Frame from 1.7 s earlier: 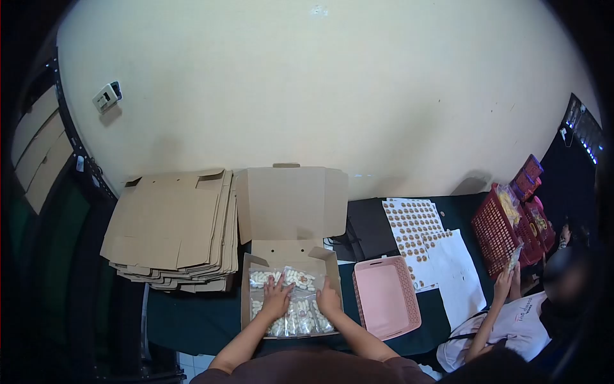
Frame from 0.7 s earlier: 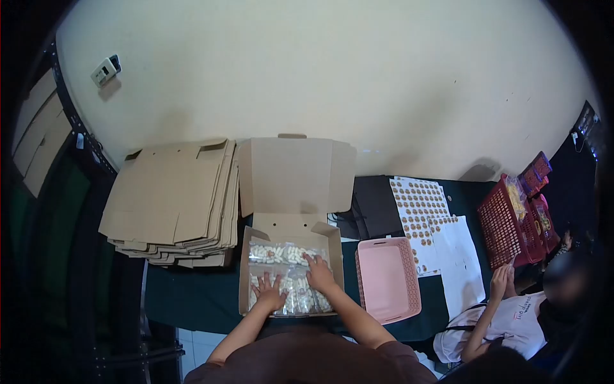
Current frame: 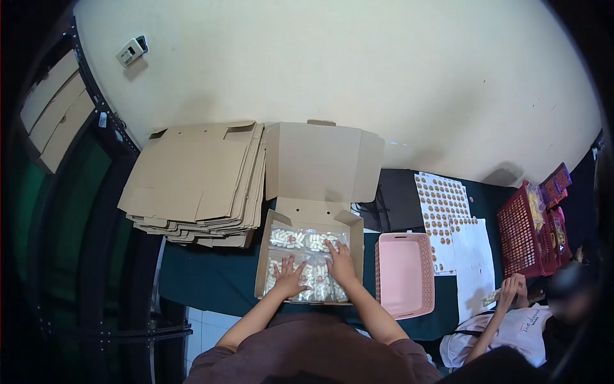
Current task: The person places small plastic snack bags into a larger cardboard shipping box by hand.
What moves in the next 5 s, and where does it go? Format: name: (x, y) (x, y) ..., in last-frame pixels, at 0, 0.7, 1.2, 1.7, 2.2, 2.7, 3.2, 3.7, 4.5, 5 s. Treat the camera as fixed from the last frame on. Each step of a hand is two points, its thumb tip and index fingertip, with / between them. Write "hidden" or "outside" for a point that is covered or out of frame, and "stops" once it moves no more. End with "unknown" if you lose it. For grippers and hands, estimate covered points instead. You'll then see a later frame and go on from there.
left hand: (309, 290)/(304, 262) (308, 297)/(310, 265) (297, 263)/(289, 240) (294, 263)/(287, 239) (299, 276)/(289, 250) (297, 294)/(292, 266) (297, 295)/(294, 266) (298, 289)/(291, 268) (314, 280)/(318, 268) (391, 279)/(400, 278)
right hand: (328, 261)/(329, 243) (329, 282)/(316, 267) (324, 266)/(318, 257) (323, 267)/(320, 254) (320, 278)/(318, 264) (330, 289)/(332, 275) (326, 289)/(330, 277) (313, 293)/(315, 280) (345, 275)/(342, 268) (406, 288)/(405, 283)

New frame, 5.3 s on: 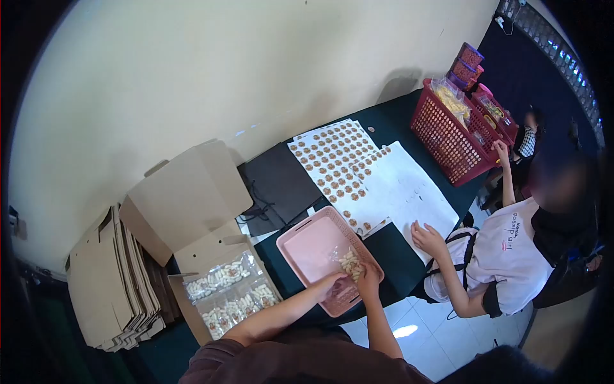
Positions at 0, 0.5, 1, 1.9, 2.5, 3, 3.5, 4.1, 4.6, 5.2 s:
clear bag of white snacks: (351, 264) (299, 257) hidden hidden hidden hidden hidden hidden hidden hidden
left hand: (345, 276)/(350, 276) (308, 268)/(281, 246) (242, 301)/(245, 295) (192, 336)/(192, 321) (216, 339)/(199, 319) (219, 346)/(203, 323) (208, 344)/(204, 326) (230, 347)/(212, 322) (235, 349)/(214, 322) (235, 352)/(214, 323)
right hand: (362, 269)/(363, 261) (322, 262)/(318, 262) (254, 302)/(254, 301) (207, 334)/(211, 333) (209, 330)/(218, 329) (209, 335)/(206, 322) (213, 342)/(207, 326) (223, 340)/(215, 325) (222, 336)/(215, 322) (229, 318)/(224, 313)

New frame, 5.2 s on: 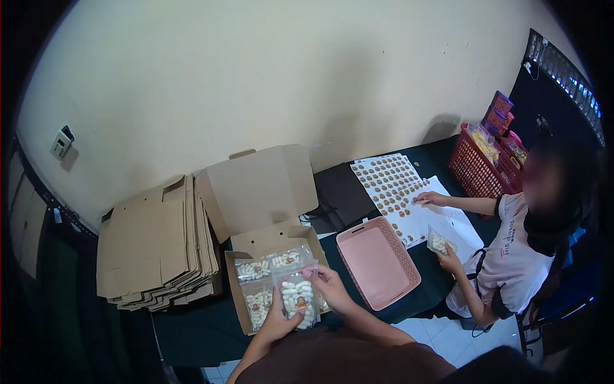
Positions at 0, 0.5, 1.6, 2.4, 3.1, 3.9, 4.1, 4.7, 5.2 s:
clear bag of white snacks: (297, 298) (296, 313) (296, 304) (296, 306) (288, 295) (299, 293) (289, 287) stops
left hand: (303, 309)/(288, 280) (272, 288)/(278, 293) (271, 292)/(285, 287) (277, 295)/(283, 287) (295, 296)/(283, 281) (293, 298)/(291, 285) (288, 293)/(287, 283) (275, 290)/(277, 284) (278, 292)/(276, 283)
right hand: (307, 275)/(300, 272) (303, 284)/(293, 288) (303, 282)/(294, 287) (302, 290)/(295, 292) (286, 283)/(288, 272) (310, 263)/(299, 266) (296, 274)/(292, 267) (288, 288)/(285, 284) (289, 288)/(283, 281)

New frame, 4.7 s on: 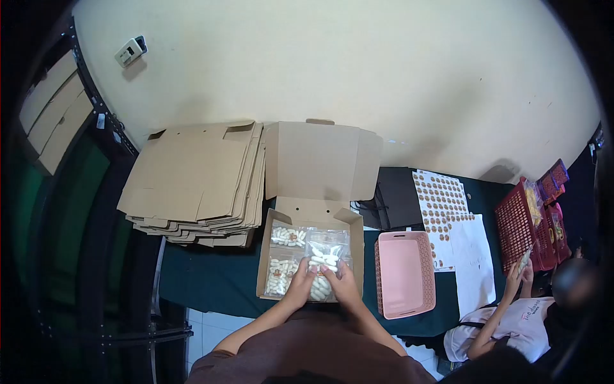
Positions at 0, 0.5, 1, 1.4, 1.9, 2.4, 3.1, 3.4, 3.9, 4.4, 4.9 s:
clear bag of white snacks: (324, 268) (323, 268) (333, 274) (332, 271) (328, 271) (331, 271) (329, 287) (336, 285) (328, 280) (321, 282) (306, 282)
left hand: (313, 265)/(315, 259) (316, 269)/(315, 258) (333, 287)/(325, 262) (332, 287)/(324, 261) (318, 272)/(319, 263) (331, 284)/(324, 264) (327, 275)/(325, 273) (317, 270)/(322, 258) (328, 281)/(329, 270) (313, 268)/(315, 270) (285, 256)/(297, 264)
right hand: (326, 267)/(323, 262) (329, 268)/(324, 259) (337, 266)/(333, 260) (340, 272)/(336, 266) (332, 278)/(329, 269) (333, 274)/(331, 266) (340, 280)/(336, 278) (348, 273)/(341, 269) (331, 275)/(336, 262) (331, 271)/(324, 269) (317, 274)/(310, 273)

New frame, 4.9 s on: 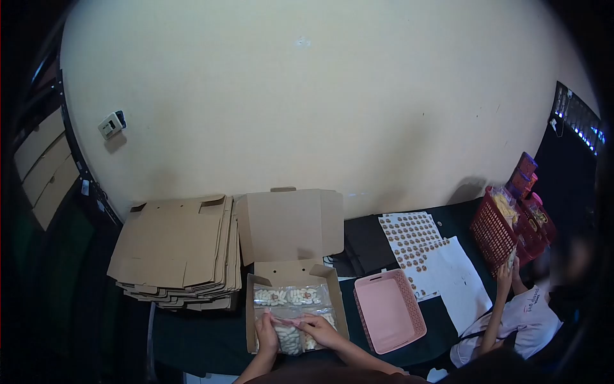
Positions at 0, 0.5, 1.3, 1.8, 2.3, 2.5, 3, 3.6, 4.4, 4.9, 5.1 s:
clear bag of white snacks: (289, 332) (293, 318) (296, 320) (301, 327) (302, 321) (292, 322) (280, 329) (252, 319) (250, 338) (263, 333) (276, 336)
left hand: (266, 312)/(278, 317) (302, 324)/(288, 305) (303, 328)/(294, 304) (290, 320)/(292, 321) (274, 317)/(276, 308) (297, 327)/(289, 310) (278, 328)/(280, 326) (257, 342)/(241, 316) (245, 336)/(250, 330) (272, 348)/(259, 323) (284, 347)/(272, 323)
right hand: (297, 324)/(291, 324) (304, 306)/(296, 302) (305, 316)/(298, 311) (310, 316)/(308, 317) (323, 306)/(316, 310) (307, 316)/(304, 313) (291, 323)/(290, 321) (272, 310)/(268, 306) (260, 339)/(256, 337) (277, 328)/(272, 331) (278, 334)/(278, 334)

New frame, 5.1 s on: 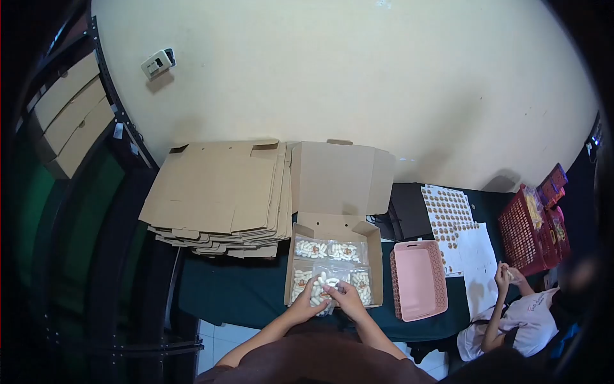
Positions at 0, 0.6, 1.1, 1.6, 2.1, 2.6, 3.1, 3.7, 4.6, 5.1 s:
clear bag of white snacks: (324, 290) (336, 285) (342, 284) (340, 283) (340, 283) (340, 283) (340, 283) (340, 283) hidden hidden
clear bag of white snacks: (506, 275) (506, 275) (506, 275) (506, 275) (506, 275) (506, 275) (433, 280) (427, 272) (365, 248) (381, 250)
left hand: (330, 302)/(320, 276) (310, 297)/(306, 285) (312, 296)/(304, 284) (312, 295)/(302, 276) (315, 298)/(300, 285) (330, 293)/(333, 283) (396, 302)/(403, 302) (414, 291)/(416, 290) (328, 273)/(323, 266) (336, 273)/(332, 264)
right hand: (327, 288)/(324, 288) (340, 273)/(340, 272) (324, 292)/(335, 274) (321, 298)/(328, 274) (323, 292)/(324, 279) (359, 278)/(355, 274) (431, 291)/(436, 288) (416, 289)/(419, 286) (337, 272)/(333, 270) (345, 276)/(343, 269)

